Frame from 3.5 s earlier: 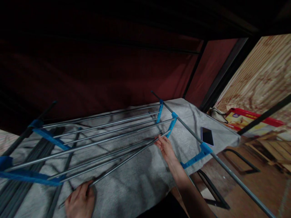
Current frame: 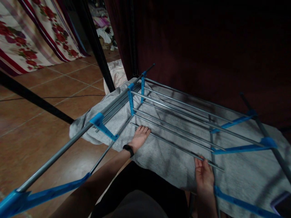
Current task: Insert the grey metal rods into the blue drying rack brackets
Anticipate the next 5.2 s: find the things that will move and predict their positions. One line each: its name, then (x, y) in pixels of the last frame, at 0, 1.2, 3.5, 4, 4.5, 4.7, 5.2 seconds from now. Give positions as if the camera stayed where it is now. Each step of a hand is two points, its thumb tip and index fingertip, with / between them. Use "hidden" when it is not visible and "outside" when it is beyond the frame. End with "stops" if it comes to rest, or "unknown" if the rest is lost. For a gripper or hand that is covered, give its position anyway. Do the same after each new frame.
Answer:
left hand: (147, 134)/(150, 132) (140, 131)/(144, 126) (143, 132)/(149, 127) (139, 128)/(142, 125) (137, 126)/(136, 124) (135, 125)/(133, 121) (139, 130)/(140, 127)

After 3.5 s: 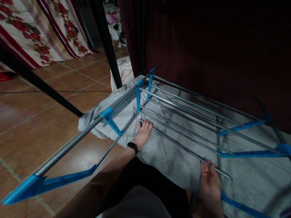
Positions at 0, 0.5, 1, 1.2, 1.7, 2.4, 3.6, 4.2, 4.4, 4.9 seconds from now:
grey metal rod: (175, 142) (176, 142) (174, 142) (175, 141) (174, 142) (171, 141) hidden (184, 108) (186, 122) (183, 139)
left hand: (148, 129)/(154, 125) (144, 125)/(147, 123) (142, 123)/(142, 121) (141, 122)/(139, 118) (144, 127)/(146, 125) (158, 135)/(157, 135) unknown

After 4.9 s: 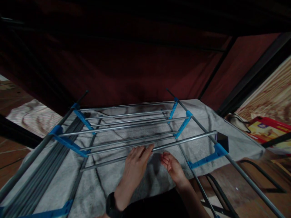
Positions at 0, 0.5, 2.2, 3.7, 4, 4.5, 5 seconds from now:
grey metal rod: (139, 154) (135, 158) (142, 160) (143, 160) (145, 160) (145, 159) (143, 159)
left hand: (149, 154)/(154, 146) (140, 160)/(147, 153) (113, 169)/(118, 162) (109, 170)/(114, 162) stops

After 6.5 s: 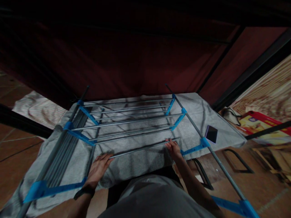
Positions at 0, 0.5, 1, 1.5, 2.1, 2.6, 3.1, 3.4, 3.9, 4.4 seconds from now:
left hand: (113, 159)/(114, 156) (109, 159)/(111, 155) (110, 162)/(111, 157) (110, 165)/(111, 161) (111, 167)/(112, 162) (114, 166)/(114, 161) (118, 164)/(116, 162) (118, 162)/(116, 161) (118, 157)/(118, 156) (121, 156)/(121, 153)

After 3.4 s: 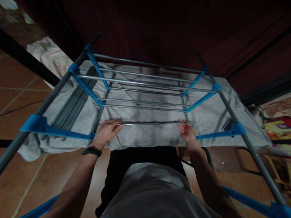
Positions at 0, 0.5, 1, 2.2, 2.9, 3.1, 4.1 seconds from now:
left hand: (123, 126)/(121, 125) (124, 122)/(124, 122) (127, 122)/(128, 120) (129, 122)/(129, 121) (130, 121)/(129, 120) (128, 120)/(129, 119) (131, 122)/(129, 118)

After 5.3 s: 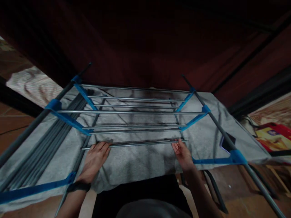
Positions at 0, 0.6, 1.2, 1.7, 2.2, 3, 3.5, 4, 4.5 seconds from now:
grey metal rod: (139, 144) (137, 141) (142, 139) (146, 143) (142, 142) (143, 144) (140, 145) (131, 142) (137, 147)
left hand: (109, 148)/(112, 146) (101, 150)/(103, 144) (99, 150)/(102, 145) (106, 149)/(113, 142) (118, 146)/(124, 141) (128, 146)/(133, 142) (134, 147)/(139, 144) (130, 145)/(136, 141) (133, 148)/(138, 144)
right hand: (179, 140)/(180, 142) (180, 134)/(182, 136) (185, 131)/(187, 132) unknown

